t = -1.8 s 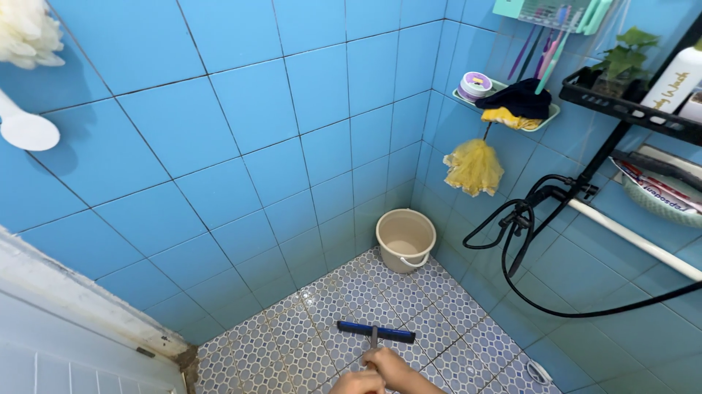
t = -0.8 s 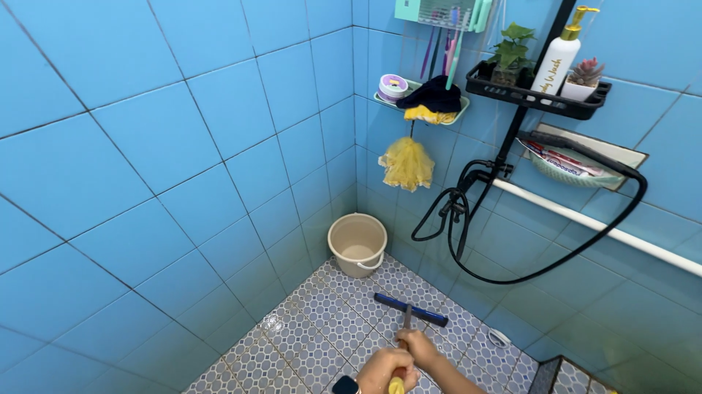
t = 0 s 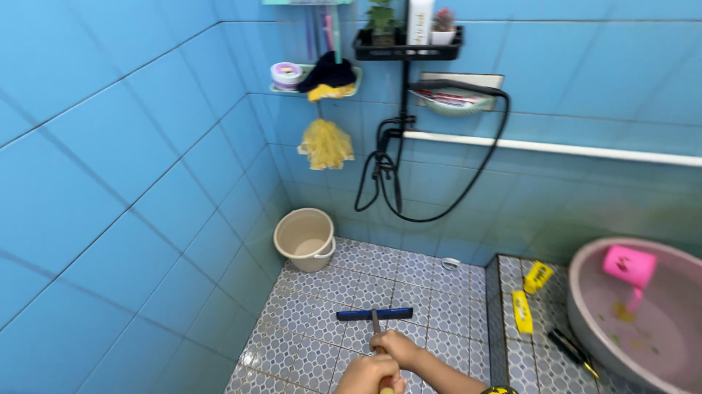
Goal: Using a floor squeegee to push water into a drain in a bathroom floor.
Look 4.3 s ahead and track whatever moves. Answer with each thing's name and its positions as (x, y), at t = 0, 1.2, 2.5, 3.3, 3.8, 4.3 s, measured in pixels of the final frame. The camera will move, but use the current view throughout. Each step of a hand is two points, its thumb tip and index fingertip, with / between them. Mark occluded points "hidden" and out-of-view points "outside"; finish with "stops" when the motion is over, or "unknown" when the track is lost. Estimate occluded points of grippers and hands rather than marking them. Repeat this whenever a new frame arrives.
blue floor squeegee with long handle: (374, 315) (477, 279) (515, 353) outside (579, 373) (545, 349)
left hand: (402, 380)/(388, 382) (472, 334)/(460, 331) (426, 370)/(420, 354) outside (470, 375)/(466, 363) (450, 368)/(450, 347)
right hand: (379, 356)/(375, 351) (465, 322)/(461, 314) (470, 362)/(476, 360) outside (510, 375)/(509, 372) (501, 362)/(498, 362)

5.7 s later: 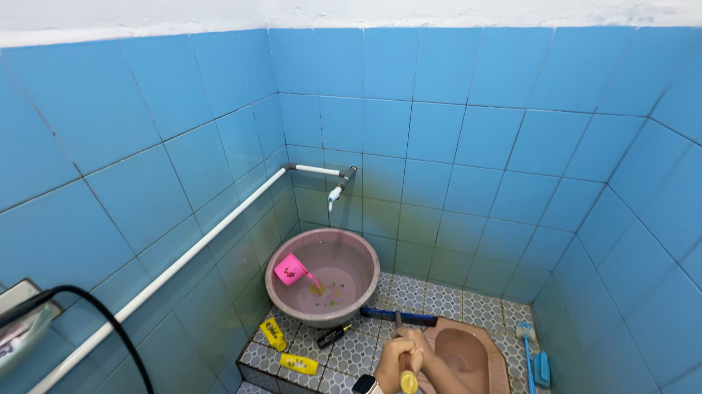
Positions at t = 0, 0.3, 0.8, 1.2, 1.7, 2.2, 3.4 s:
blue floor squeegee with long handle: (398, 317) (390, 359) outside (390, 367) (382, 355) outside (379, 324)
left hand: (422, 352)/(408, 360) outside outside outside outside outside (403, 375)/(389, 386)
right hand: (395, 345)/(393, 337) (392, 389)/(390, 379) outside outside/(390, 390) (385, 390)/(380, 380) outside (380, 357)/(379, 353)

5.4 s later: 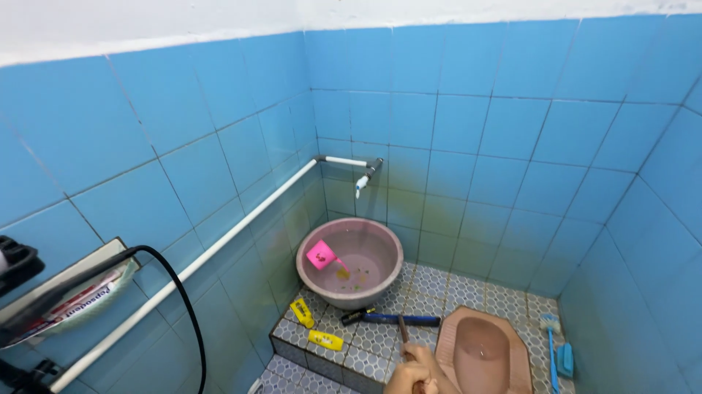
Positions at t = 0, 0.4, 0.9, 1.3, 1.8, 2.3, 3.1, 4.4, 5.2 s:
blue floor squeegee with long handle: (400, 321) (393, 368) outside outside (391, 371) (383, 363) outside (403, 385) outside
left hand: (433, 388)/(420, 393) outside outside outside outside outside outside (458, 338)/(436, 326) outside
right hand: (412, 368)/(404, 350) outside outside outside outside outside outside outside/(417, 375) outside

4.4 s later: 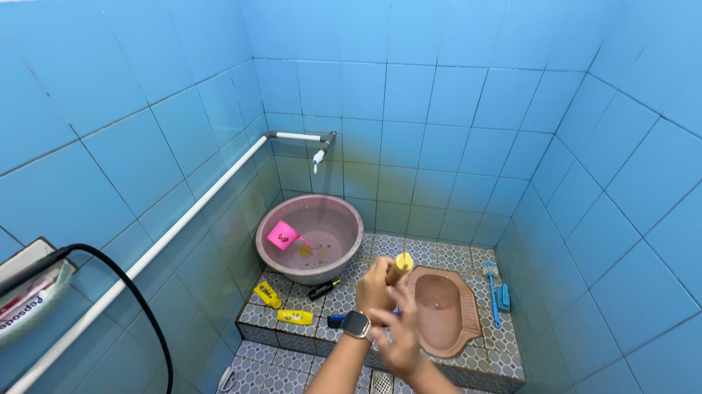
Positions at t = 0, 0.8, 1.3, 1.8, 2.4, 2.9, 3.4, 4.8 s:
blue floor squeegee with long handle: (367, 318) (338, 372) (334, 364) (346, 330) (356, 318) (350, 340) (346, 368) (327, 369)
left hand: (410, 274)/(392, 268) (377, 375)/(367, 365) outside (363, 386)/(353, 382) (356, 387)/(343, 390) outside outside outside
right hand: (374, 328)/(378, 309) (380, 377)/(386, 361) (365, 367)/(356, 361) (354, 348)/(352, 344) (352, 356)/(346, 347) (345, 387)/(343, 383) outside outside

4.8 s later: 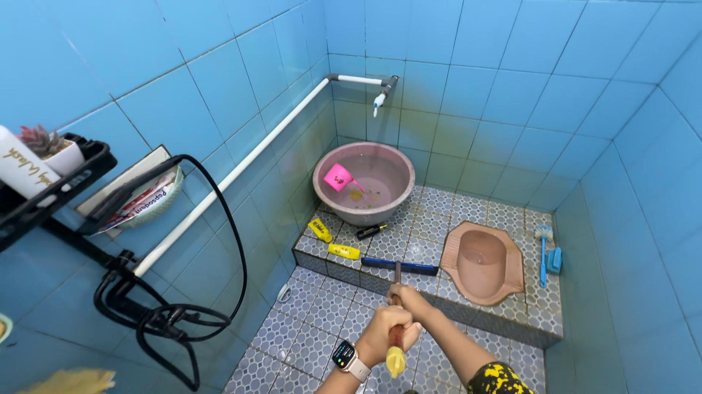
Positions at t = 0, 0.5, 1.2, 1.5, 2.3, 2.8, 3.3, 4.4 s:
blue floor squeegee with long handle: (398, 267) (403, 284) (410, 231) (404, 241) (388, 295) (396, 237) (399, 226) (401, 279)
left hand: (419, 328)/(398, 336) (410, 321)/(397, 332) (422, 271)/(408, 278) (417, 287)/(402, 293) (396, 330)/(384, 341) (411, 283)/(396, 292) (408, 265)/(395, 270) (407, 334)/(391, 338)
right hand: (392, 301)/(390, 301) (388, 306)/(387, 301) (401, 264)/(399, 262) (396, 275)/(393, 273) (378, 312)/(378, 306) (390, 266)/(389, 263) (394, 255)/(392, 252) (389, 306)/(386, 302)

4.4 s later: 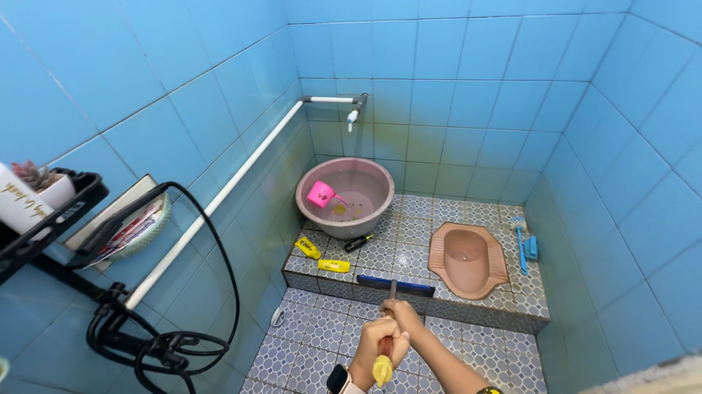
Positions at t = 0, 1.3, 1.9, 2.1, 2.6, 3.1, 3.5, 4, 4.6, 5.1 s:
blue floor squeegee with long handle: (394, 286) (556, 238) (527, 242) (527, 245) (547, 266) (541, 261) (510, 258) (476, 250) (496, 254) (533, 260)
left hand: (406, 336)/(392, 342) (533, 230)/(517, 226) (486, 236)/(479, 230) (482, 246)/(471, 237) (519, 245)/(513, 240) (533, 253)/(524, 246) (486, 250)/(479, 243) (454, 241)/(445, 234) (478, 238)/(472, 233) (508, 249)/(498, 243)
right hand: (385, 315)/(382, 311) (518, 252)/(519, 247) (494, 260)/(498, 255) (495, 261)/(501, 257) (517, 283)/(523, 277) (518, 280)/(521, 277) (485, 281)/(485, 280) (454, 267)/(457, 268) (477, 271)/(480, 274) (504, 278)/(506, 278)

